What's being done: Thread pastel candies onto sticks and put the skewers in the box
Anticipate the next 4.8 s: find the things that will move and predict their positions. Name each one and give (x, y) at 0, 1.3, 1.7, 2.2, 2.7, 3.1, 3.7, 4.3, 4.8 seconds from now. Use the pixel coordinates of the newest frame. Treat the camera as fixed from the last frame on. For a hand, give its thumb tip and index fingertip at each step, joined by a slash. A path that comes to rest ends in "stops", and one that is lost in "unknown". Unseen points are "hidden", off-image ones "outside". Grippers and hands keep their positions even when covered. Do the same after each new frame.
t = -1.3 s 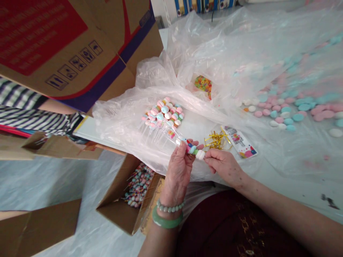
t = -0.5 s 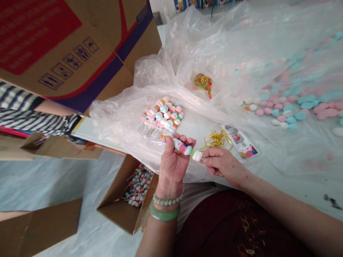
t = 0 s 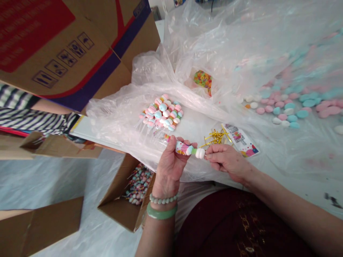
left hand: (175, 135)/(182, 141) (172, 138)/(180, 142) (174, 139)/(182, 143) (172, 140)/(181, 143) (173, 139)/(182, 142) (168, 139)/(181, 142) (171, 140)/(175, 138) (176, 142)/(175, 140) (175, 139)/(181, 139)
right hand: (205, 158)/(207, 162) (204, 163)/(205, 164) (205, 163)/(207, 162) (208, 159)/(207, 164) (205, 161)/(208, 163) (205, 167)/(204, 168) (203, 165)/(206, 170) (208, 164)/(206, 170) (205, 160)/(204, 165)

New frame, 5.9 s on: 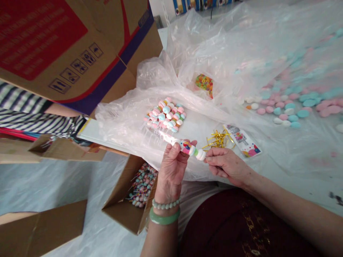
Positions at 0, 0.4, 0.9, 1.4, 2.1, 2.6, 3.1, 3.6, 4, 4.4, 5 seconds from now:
pastel candy skewer with white and green end: (195, 152) (193, 154) (197, 152) (215, 167) (222, 179) (219, 172) (215, 167) (214, 167) (217, 163) (217, 165) (213, 164)
clear printed candy wrapper: (174, 141) (170, 140) (175, 144) (198, 146) (203, 158) (197, 153) (197, 152) (196, 152) (198, 150) (194, 147) (192, 148)
left hand: (179, 142)/(179, 142) (176, 143)/(182, 135) (182, 141)/(189, 141) (206, 149)/(213, 149) (214, 162)/(217, 165) (208, 154)/(212, 153) (199, 150)/(211, 148) (196, 148)/(207, 149) (199, 148)/(210, 145) (203, 148)/(208, 148) (197, 145)/(204, 145)
right hand: (206, 160)/(208, 164) (207, 165)/(207, 167) (209, 156)/(211, 163) (217, 154)/(217, 161) (235, 184)/(236, 188) (230, 180)/(215, 168) (232, 181)/(216, 166) (232, 181)/(214, 166) (233, 179)/(215, 164) (227, 175)/(214, 162) (226, 174)/(212, 163)

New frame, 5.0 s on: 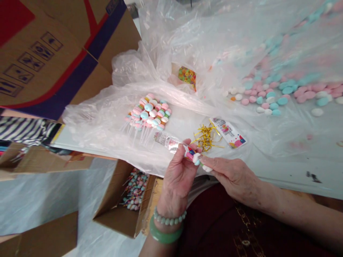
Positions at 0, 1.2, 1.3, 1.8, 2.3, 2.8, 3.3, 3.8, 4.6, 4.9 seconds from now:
pastel candy skewer with white and green end: (198, 161) (197, 160) (198, 159) (198, 153) (190, 152) (192, 148) (190, 146) (180, 141) (178, 140) (177, 143)
clear printed candy wrapper: (175, 146) (176, 142) (178, 141) (179, 137) (168, 141) (171, 140) (179, 139) (173, 137) (172, 135) (170, 140)
left hand: (181, 143)/(188, 142) (182, 142)/(189, 140) (184, 142)/(192, 140) (190, 143)/(194, 143) (160, 132)/(175, 127) (169, 132)/(181, 135) (180, 134)/(192, 138) (175, 134)/(185, 137) (169, 135)/(182, 134) (169, 136)/(177, 134)
right hand: (212, 169)/(197, 160) (206, 171)/(193, 158) (206, 169)/(194, 157) (206, 161)/(198, 151) (201, 160)/(195, 152) (203, 152)/(208, 151) (196, 153)/(203, 154) (199, 156)/(204, 161) (197, 157)/(196, 158) (197, 157)/(197, 158)

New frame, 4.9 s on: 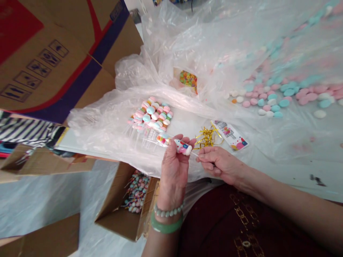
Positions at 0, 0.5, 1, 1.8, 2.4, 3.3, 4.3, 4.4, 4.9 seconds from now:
pastel candy skewer with white and green end: (178, 146) (175, 151) (177, 143) (172, 148) (173, 143) (175, 141) (169, 167) (173, 169) (150, 178)
clear printed candy wrapper: (171, 143) (167, 148) (170, 140) (170, 147) (173, 144) (177, 142) (169, 167) (173, 169) (150, 178)
left hand: (170, 139)/(179, 137) (165, 141)/(171, 141) (174, 140)/(182, 142) (167, 138)/(178, 140) (179, 142)/(190, 143) (193, 148)/(192, 147) (187, 158)/(199, 159) (194, 162)/(205, 160) (169, 194)/(181, 199)
right hand: (198, 160)/(198, 161) (201, 163)/(200, 164) (198, 157)/(202, 161) (196, 159)/(203, 168) (196, 158)/(196, 163) (203, 155)/(200, 159) (205, 181)/(192, 176) (205, 179)/(196, 177) (179, 186)/(187, 188)

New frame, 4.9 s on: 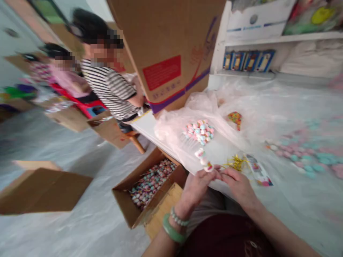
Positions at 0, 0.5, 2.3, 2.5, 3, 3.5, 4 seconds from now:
pastel candy skewer with white and green end: (204, 161) (217, 151) (221, 151) (209, 149) (225, 144) (240, 167) (218, 137)
clear printed candy wrapper: (204, 161) (218, 150) (222, 150) (209, 149) (225, 144) (241, 166) (218, 136)
gold twist tie: hidden hidden hidden (220, 166) (217, 152) (223, 172) (217, 144)
left hand: (217, 174)/(220, 182) (210, 161)/(209, 164) (216, 167)/(214, 170) (209, 160)/(207, 162) (223, 154)/(220, 161) (229, 169)/(225, 175) (215, 151)/(218, 151)
right hand: (220, 176)/(223, 181) (214, 150)/(215, 151) unknown

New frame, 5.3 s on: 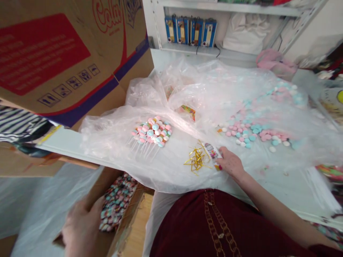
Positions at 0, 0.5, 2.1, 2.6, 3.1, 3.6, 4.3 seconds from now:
clear printed candy wrapper: (213, 155) (218, 157) hidden (176, 142) (176, 158) (176, 160) (154, 153)
pastel candy skewer with blue and orange end: hidden hidden hidden (183, 133) (178, 140) (176, 139) (181, 158)
left hand: (103, 195)/(98, 198) (193, 170)/(196, 169) unknown
right hand: (220, 159)/(221, 155) (229, 155)/(227, 158) unknown

